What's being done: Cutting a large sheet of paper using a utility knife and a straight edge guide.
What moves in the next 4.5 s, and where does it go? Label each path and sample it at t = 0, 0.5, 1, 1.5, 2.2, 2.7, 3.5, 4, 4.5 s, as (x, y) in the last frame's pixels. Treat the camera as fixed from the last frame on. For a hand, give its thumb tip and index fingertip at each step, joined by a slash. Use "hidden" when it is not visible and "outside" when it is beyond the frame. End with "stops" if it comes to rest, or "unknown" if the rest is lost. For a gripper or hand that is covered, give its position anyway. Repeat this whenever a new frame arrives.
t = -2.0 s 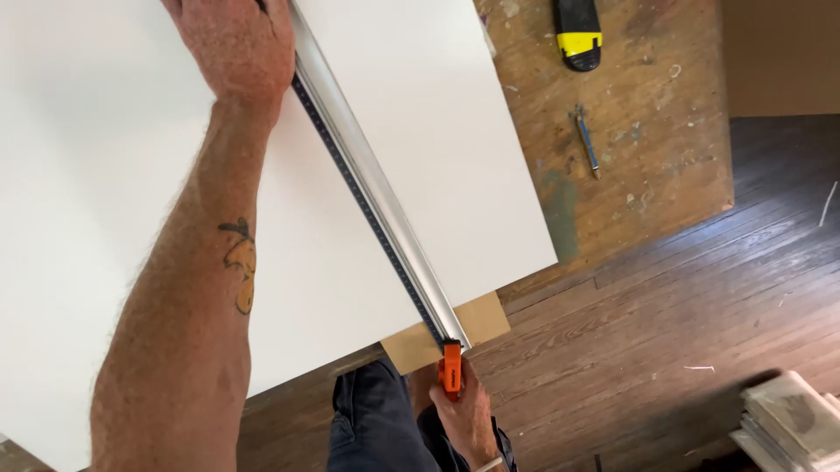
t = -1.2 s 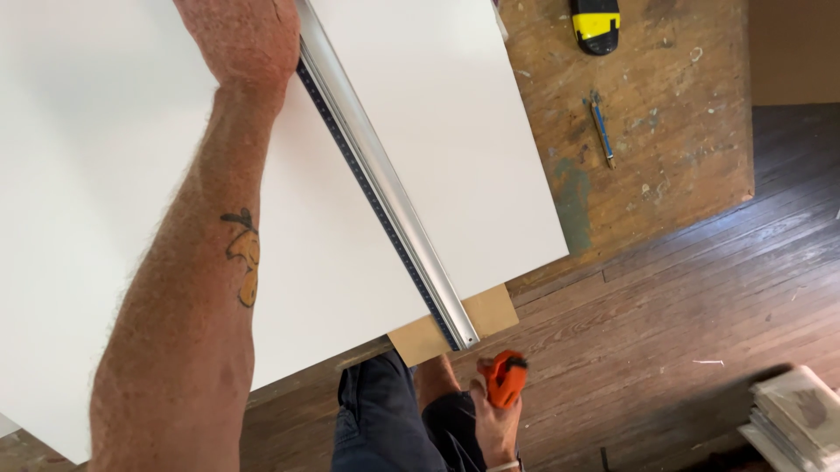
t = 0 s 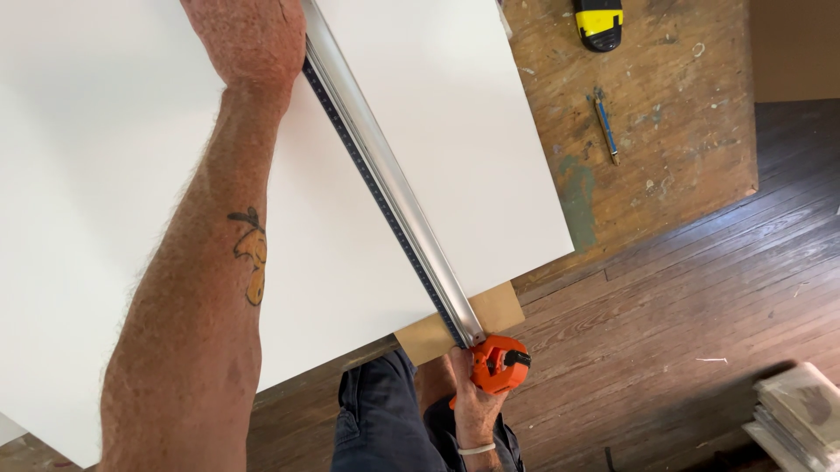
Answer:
long aluminium straight edge: (377, 168) (379, 166) (379, 167) (379, 166) (378, 167) (378, 166) (371, 158) (370, 159) (366, 142)
left hand: (260, 57)/(249, 43) (248, 39)/(238, 26) (241, 30)/(231, 17) (233, 26)/(224, 16) (223, 25)/(216, 17) (220, 23)/(214, 17) (213, 39)/(208, 34) unknown

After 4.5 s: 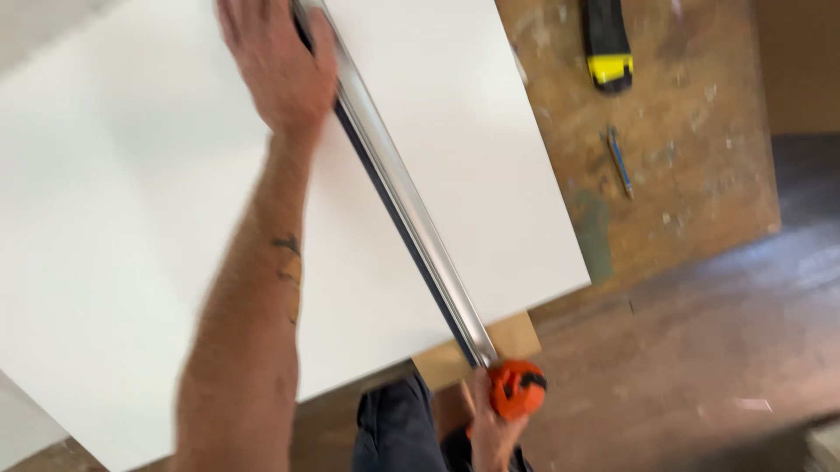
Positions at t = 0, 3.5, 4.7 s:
orange spring clamp: (517, 389) outside (485, 376)
left hand: (313, 10)/outside (285, 113)/(280, 99) unknown
right hand: (483, 373)/(500, 369) outside/(505, 467) (463, 379)/(477, 402)

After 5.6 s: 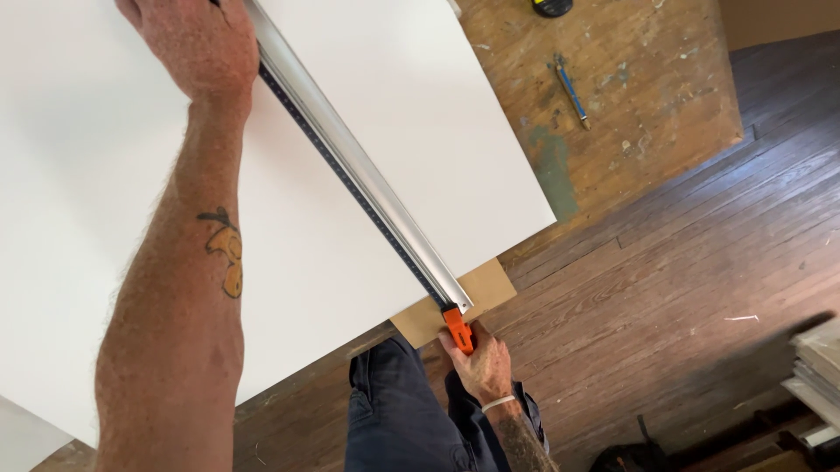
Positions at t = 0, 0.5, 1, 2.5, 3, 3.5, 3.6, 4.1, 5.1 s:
orange spring clamp: (458, 328) (514, 354) (524, 344) (514, 328) (505, 323) (503, 324) (503, 323) (550, 317) (529, 421)
long aluminium straight edge: hidden (302, 118) (302, 79) (292, 97) (284, 94) (286, 99) (288, 101) (308, 127) (340, 159)
right hand: (441, 335)/(465, 349) (490, 369)/(493, 353) (486, 347)/(487, 316) (488, 333)/(488, 310) (482, 331)/(484, 309) (477, 331)/(483, 302) (477, 331)/(479, 306) (521, 325)/(520, 302) (533, 450)/(538, 402)

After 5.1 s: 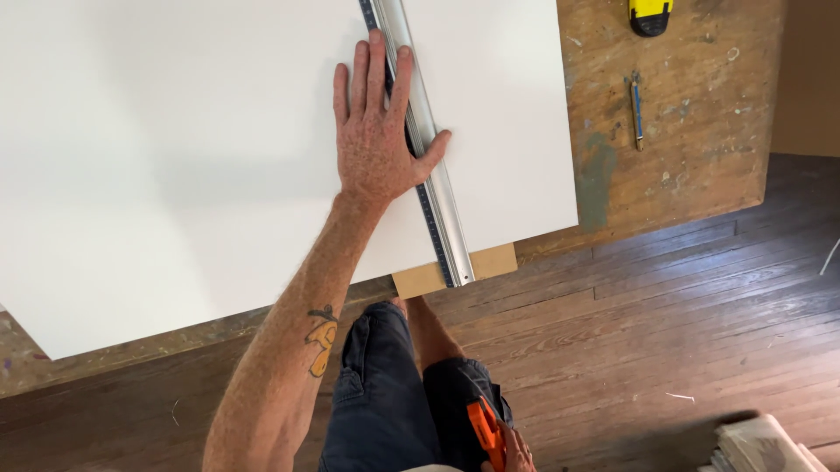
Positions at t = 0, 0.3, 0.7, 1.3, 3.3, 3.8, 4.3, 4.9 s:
orange spring clamp: (486, 430) (504, 371) (466, 323) (464, 324) hidden hidden (502, 423) (471, 308)
long aluminium straight edge: (411, 105) (410, 103) (410, 98) (394, 34) (412, 91) (412, 94) (415, 95) (422, 105)
left hand: (449, 128)/(405, 50) (448, 133)/(409, 54) (432, 126)/(410, 54) (430, 120)/(415, 50) (428, 120)/(415, 52) (429, 119)/(418, 51) stops
right hand: (484, 459)/(497, 414) (491, 398)/(495, 352) (461, 350)/(469, 283) (454, 352)/(470, 286) unknown

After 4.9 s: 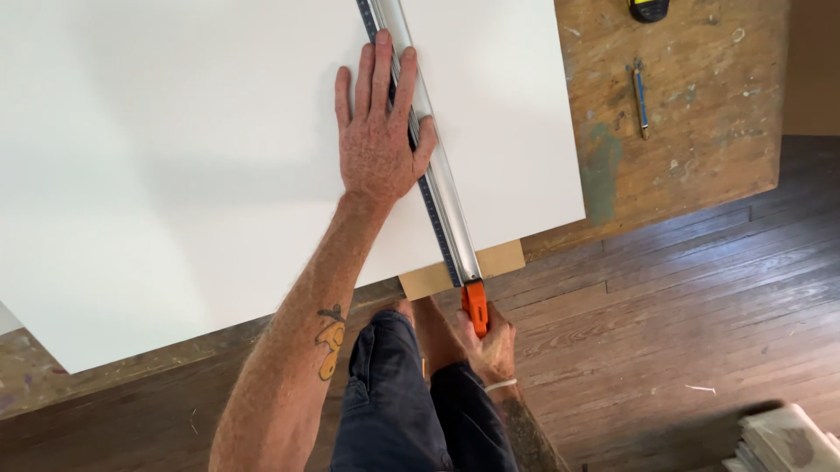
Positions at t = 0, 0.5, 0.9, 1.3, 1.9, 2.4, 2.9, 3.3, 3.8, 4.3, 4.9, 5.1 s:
orange spring clamp: (475, 307) (465, 289) (464, 286) (463, 287) (462, 286) (467, 295) stops
black and yellow utility knife: (648, 8) (648, 8) (648, 8) (648, 8) (648, 8) (648, 8) (602, 132) (489, 278) (486, 278) (492, 277) outside outside
long aluminium straight edge: (415, 105) (409, 103) (408, 102) (407, 102) (408, 103) (403, 67) (405, 79) (406, 97) (405, 98) (403, 98) outside outside
left hand: (426, 119)/(410, 52) (423, 120)/(408, 52) (423, 120)/(406, 53) (422, 122)/(407, 53) (424, 121)/(407, 54) (430, 117)/(416, 46) (425, 113)/(411, 44) (423, 117)/(406, 50) (423, 117)/(407, 49) (427, 114)/(403, 46) outside outside
right hand: (461, 314)/(473, 323) (449, 298)/(466, 310) (449, 296)/(470, 306) (448, 295)/(468, 303) (447, 294)/(468, 305) (630, 59)/(629, 87) (605, 147)/(606, 99) (483, 285)/(490, 249) (481, 285)/(488, 250) (489, 284)/(489, 253) outside outside

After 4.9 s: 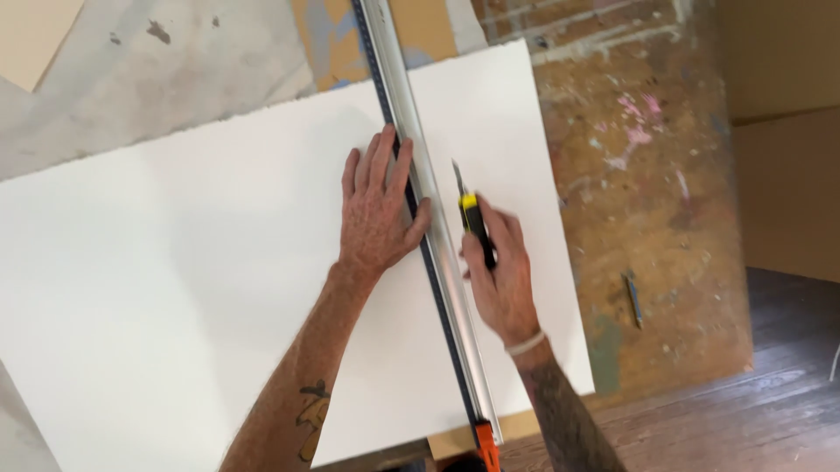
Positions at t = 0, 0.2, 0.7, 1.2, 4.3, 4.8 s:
black and yellow utility knife: (475, 226) (444, 135) (435, 118) (434, 117) (508, 456) (509, 453)
long aluminium straight edge: (417, 203) (414, 171) (405, 130) (408, 121) hidden hidden
left hand: (426, 199)/(412, 142) (428, 180)/(415, 116) stops
right hand: (469, 236)/(480, 198) (439, 144)/(449, 112) (431, 125)/(439, 93) (427, 126)/(437, 91) (503, 464)/(508, 429) (504, 461)/(507, 426)

